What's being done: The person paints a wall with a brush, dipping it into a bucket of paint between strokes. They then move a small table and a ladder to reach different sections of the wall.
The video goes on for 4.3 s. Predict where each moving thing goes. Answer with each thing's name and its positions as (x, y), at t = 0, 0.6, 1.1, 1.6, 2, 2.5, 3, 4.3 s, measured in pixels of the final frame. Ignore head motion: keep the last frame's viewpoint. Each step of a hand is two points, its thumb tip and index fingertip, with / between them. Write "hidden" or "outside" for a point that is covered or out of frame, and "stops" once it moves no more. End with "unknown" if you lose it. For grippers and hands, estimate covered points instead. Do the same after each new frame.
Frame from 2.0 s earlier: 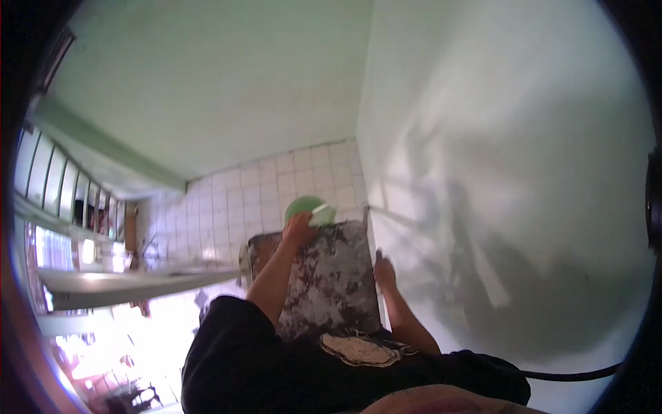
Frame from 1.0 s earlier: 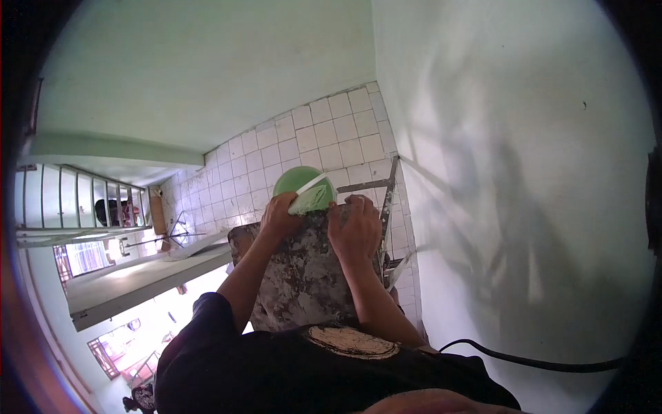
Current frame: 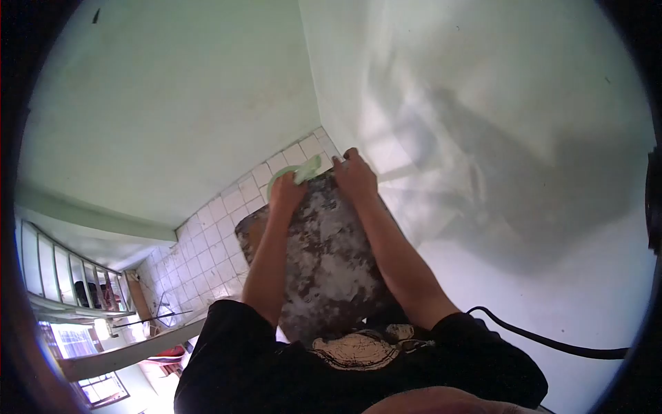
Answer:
small green paint bucket with brush: (292, 180) (295, 172) (295, 172) (296, 172) (299, 170) (304, 163) (302, 161) (288, 175)
right hand: (337, 160)/(349, 159) outside/(536, 398) unknown

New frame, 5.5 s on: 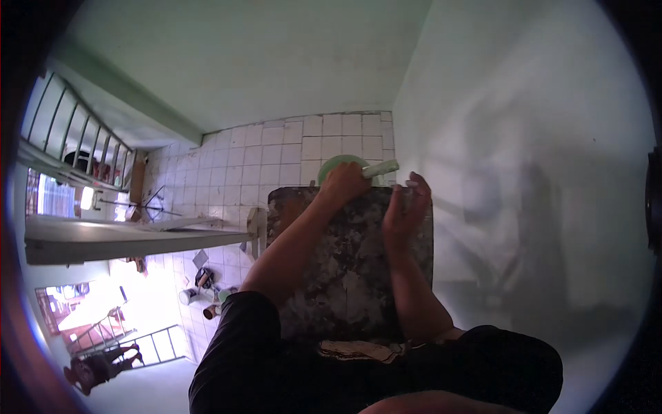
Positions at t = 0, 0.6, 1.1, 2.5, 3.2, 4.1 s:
small green paint bucket with brush: (345, 170) (352, 172) (369, 172) (360, 144) (375, 155) (375, 156)
left hand: (367, 180)/(359, 177) (369, 179)/(359, 176) (373, 182)/(361, 178) (363, 158)/(350, 151) (372, 168)/(365, 163) (368, 169)/(360, 156)
right hand: (402, 189)/(412, 182) (443, 227)/(457, 215) (420, 286)/(431, 270) (409, 312)/(434, 282) (409, 311)/(431, 296) (407, 312)/(427, 299)

